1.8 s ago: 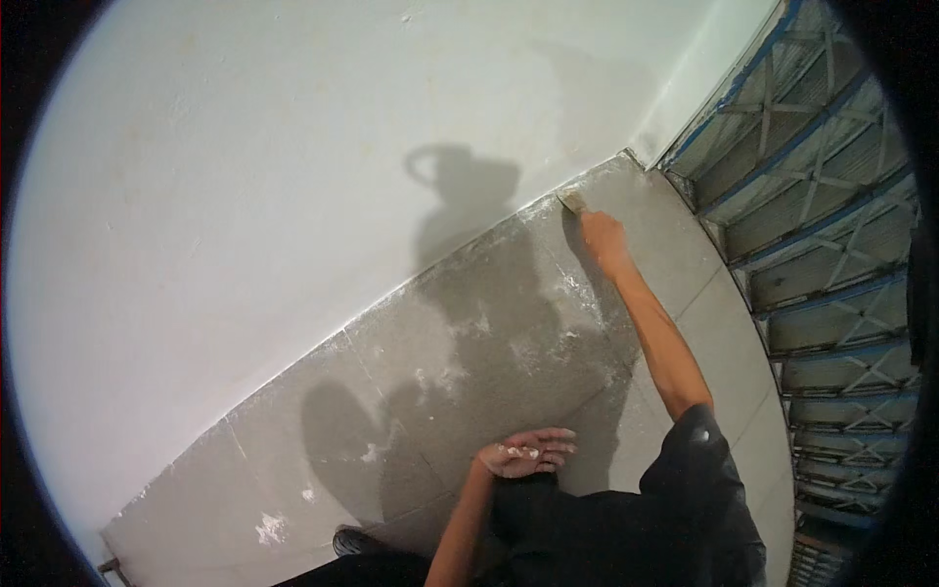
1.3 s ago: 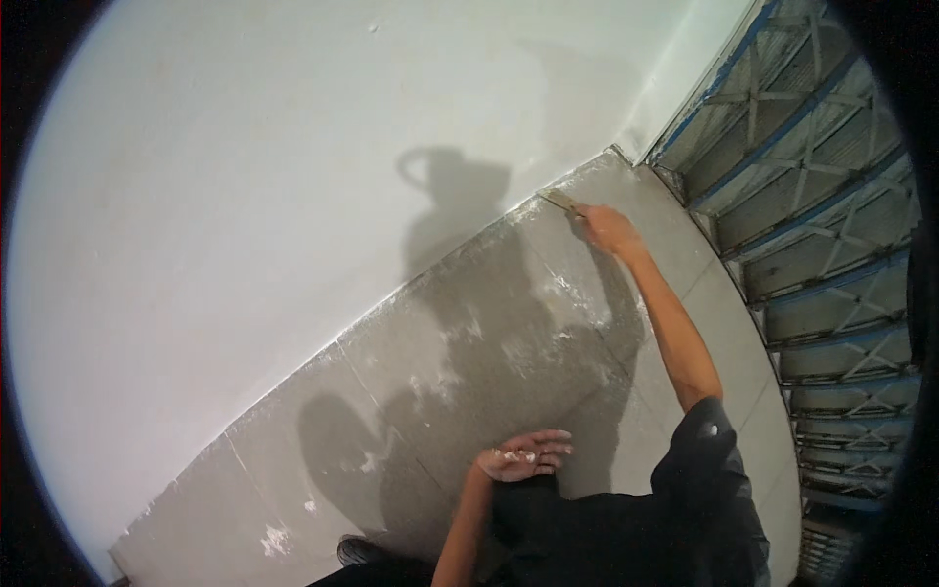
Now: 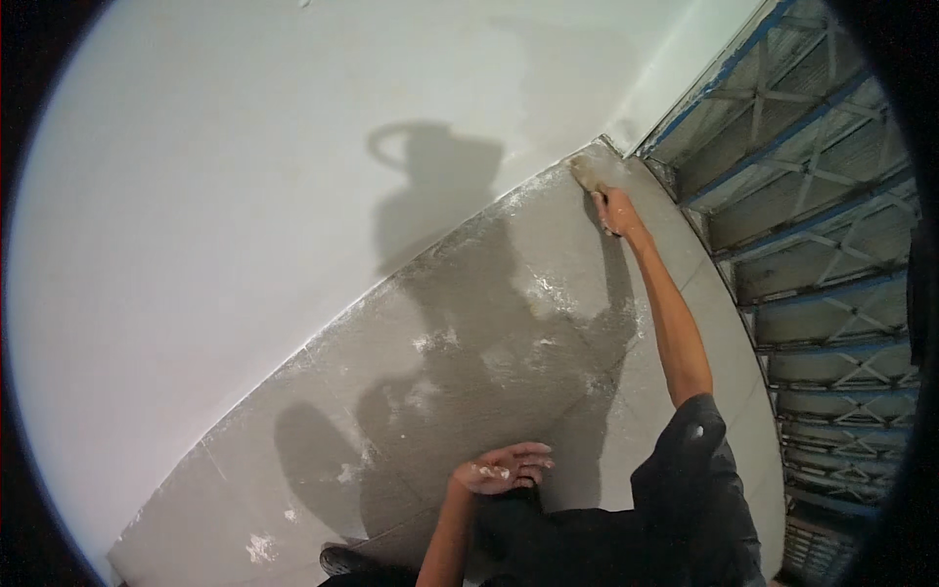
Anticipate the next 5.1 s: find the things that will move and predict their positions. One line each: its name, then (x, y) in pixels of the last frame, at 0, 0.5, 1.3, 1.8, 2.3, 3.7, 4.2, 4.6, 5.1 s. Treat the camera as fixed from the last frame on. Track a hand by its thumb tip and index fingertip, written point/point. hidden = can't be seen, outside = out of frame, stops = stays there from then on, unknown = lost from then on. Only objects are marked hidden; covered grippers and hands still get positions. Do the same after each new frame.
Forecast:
metal putty knife: (590, 181) (581, 181) (582, 192) (579, 191) (591, 190) (607, 180) (562, 199) (557, 199) (554, 207)
right hand: (599, 186)/(600, 185) (589, 191)/(595, 197) (589, 206)/(592, 205) (596, 207)/(601, 205) (597, 214)/(603, 210) (613, 199)/(613, 186) (572, 215)/(575, 211) (564, 215)/(568, 211) (566, 226)/(569, 217)

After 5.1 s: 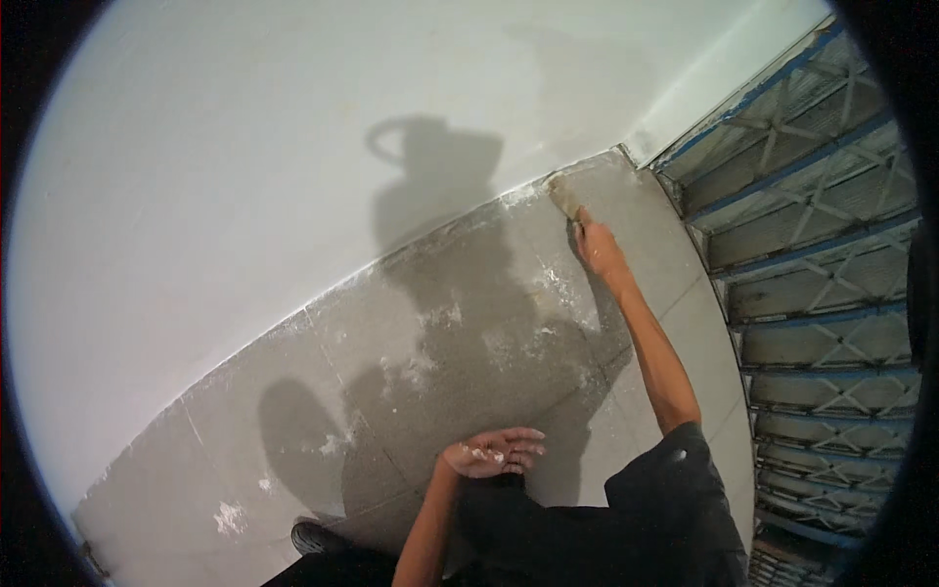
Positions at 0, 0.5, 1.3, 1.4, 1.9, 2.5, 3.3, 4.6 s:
metal putty knife: (569, 204) (589, 193) (586, 205) (582, 203) (569, 201) (572, 201) (567, 193) (556, 215)
right hand: (579, 224)/(582, 216) (593, 211)/(596, 206) (591, 226)/(595, 219) (590, 225)/(594, 216) (573, 224)/(576, 214) (573, 223)/(578, 214) (574, 218)/(578, 209) (557, 248)/(567, 233)

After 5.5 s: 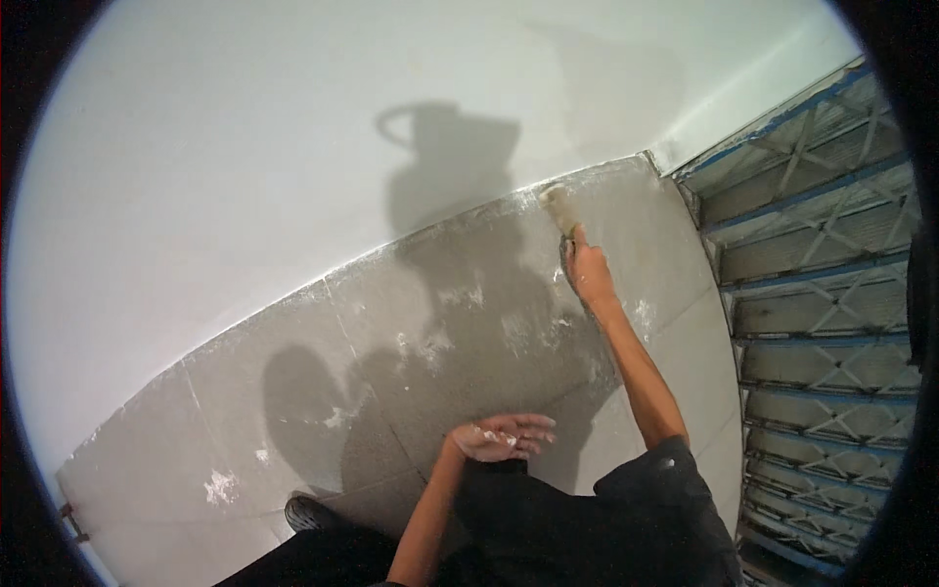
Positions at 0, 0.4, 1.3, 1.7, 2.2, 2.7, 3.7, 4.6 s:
metal putty knife: (563, 216) (545, 223) (536, 226) (530, 225) (531, 217) (541, 226) (504, 237) (505, 231)
right hand: (571, 243)/(581, 229) (555, 243)/(561, 230) (545, 249)/(554, 241) (540, 251)/(549, 240) (535, 239)/(543, 233) (533, 256)/(543, 249) (509, 257)/(520, 250) (509, 250)/(516, 242)

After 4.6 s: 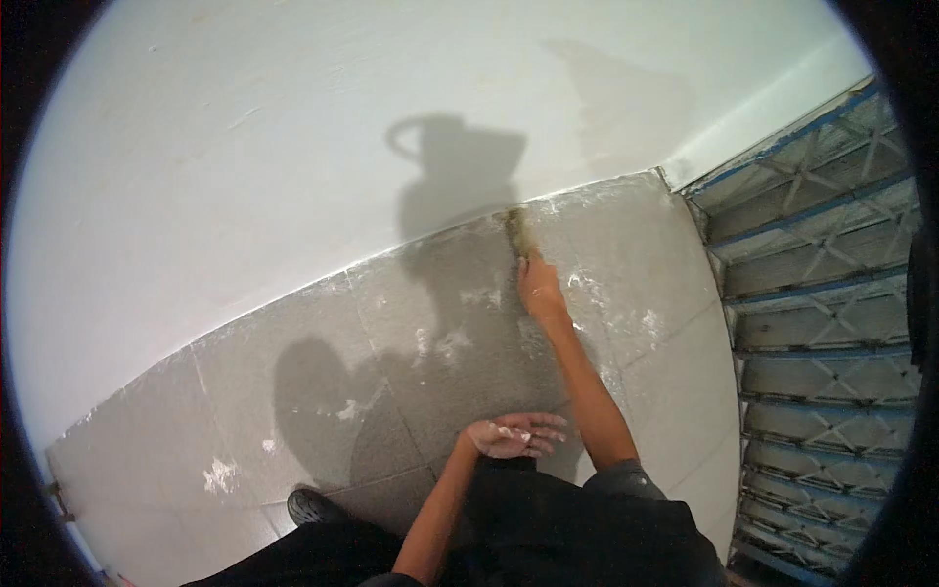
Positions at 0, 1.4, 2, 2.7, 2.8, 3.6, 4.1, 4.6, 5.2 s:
metal putty knife: (521, 238) (498, 241) (518, 242) (562, 239) (571, 238) (525, 255) (509, 248) (532, 242) (535, 238)
right hand: (524, 256)/(531, 248) (496, 262)/(505, 261) (520, 269)/(526, 267) (565, 265)/(574, 260) (566, 265)/(576, 258) (536, 277)/(547, 267) (519, 272)/(532, 255) (530, 274)/(547, 255) (542, 277)/(551, 253)

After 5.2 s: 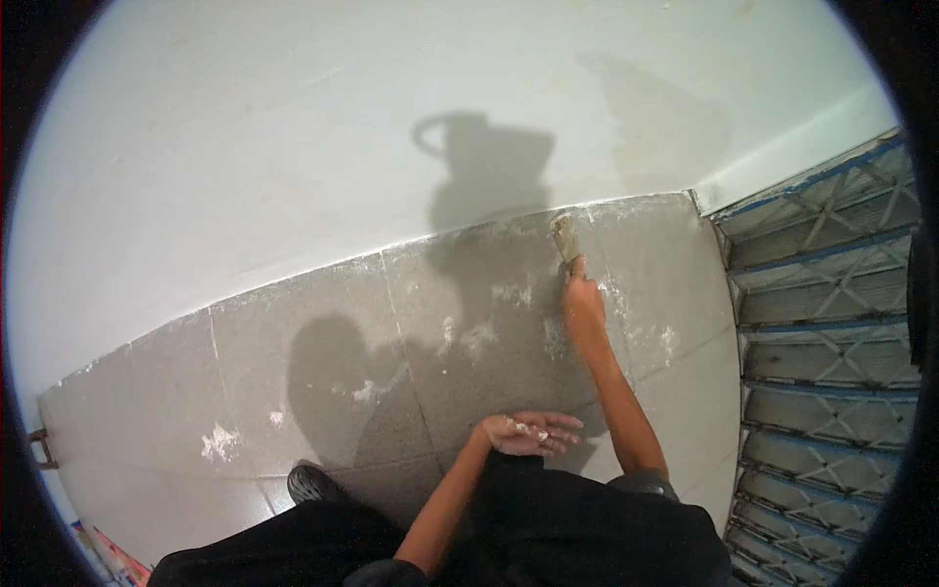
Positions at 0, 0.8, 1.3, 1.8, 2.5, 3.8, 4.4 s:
metal putty knife: (568, 244) (530, 250) (516, 251) (533, 244) (487, 260) (510, 263) (530, 254)
left hand: (538, 433)/(576, 421) (538, 432)/(570, 420) (541, 434)/(572, 420) (537, 432)/(562, 422) (532, 435)/(555, 428) (534, 433)/(561, 422) (536, 431)/(564, 418)
right hand: (571, 283)/(582, 260) (538, 274)/(544, 273) (525, 272)/(532, 268) (516, 272)/(524, 266) (487, 299)/(499, 281) (519, 297)/(531, 273) (527, 294)/(539, 269)

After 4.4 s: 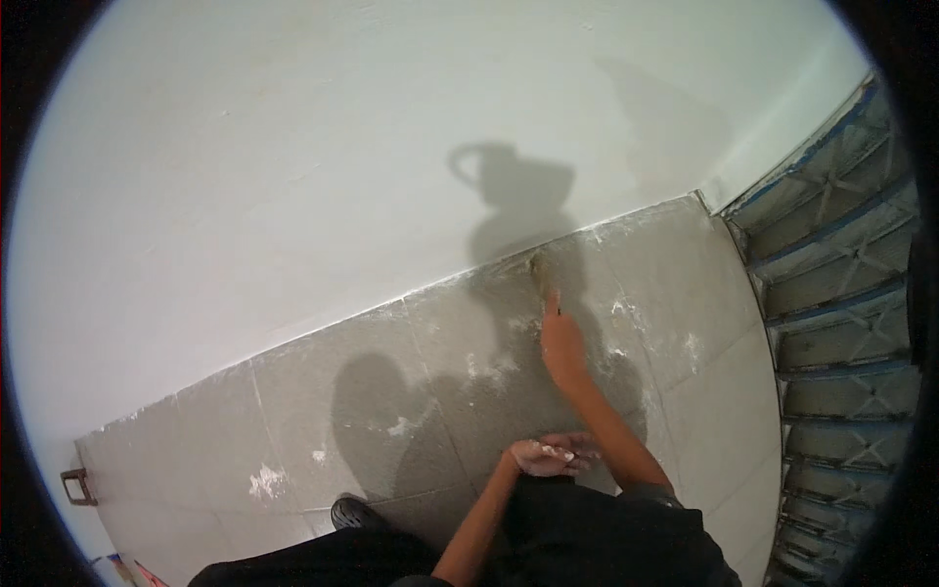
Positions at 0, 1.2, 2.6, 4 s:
metal putty knife: (544, 282) (577, 342) (518, 298) (491, 301)
left hand: (565, 452)/(594, 437) (596, 459)/(602, 444) (559, 483)/(574, 479) (562, 479)/(581, 474)
right hand: (546, 321)/(555, 295) (592, 371)/(605, 358) (536, 331)/(542, 311) (526, 333)/(522, 308)

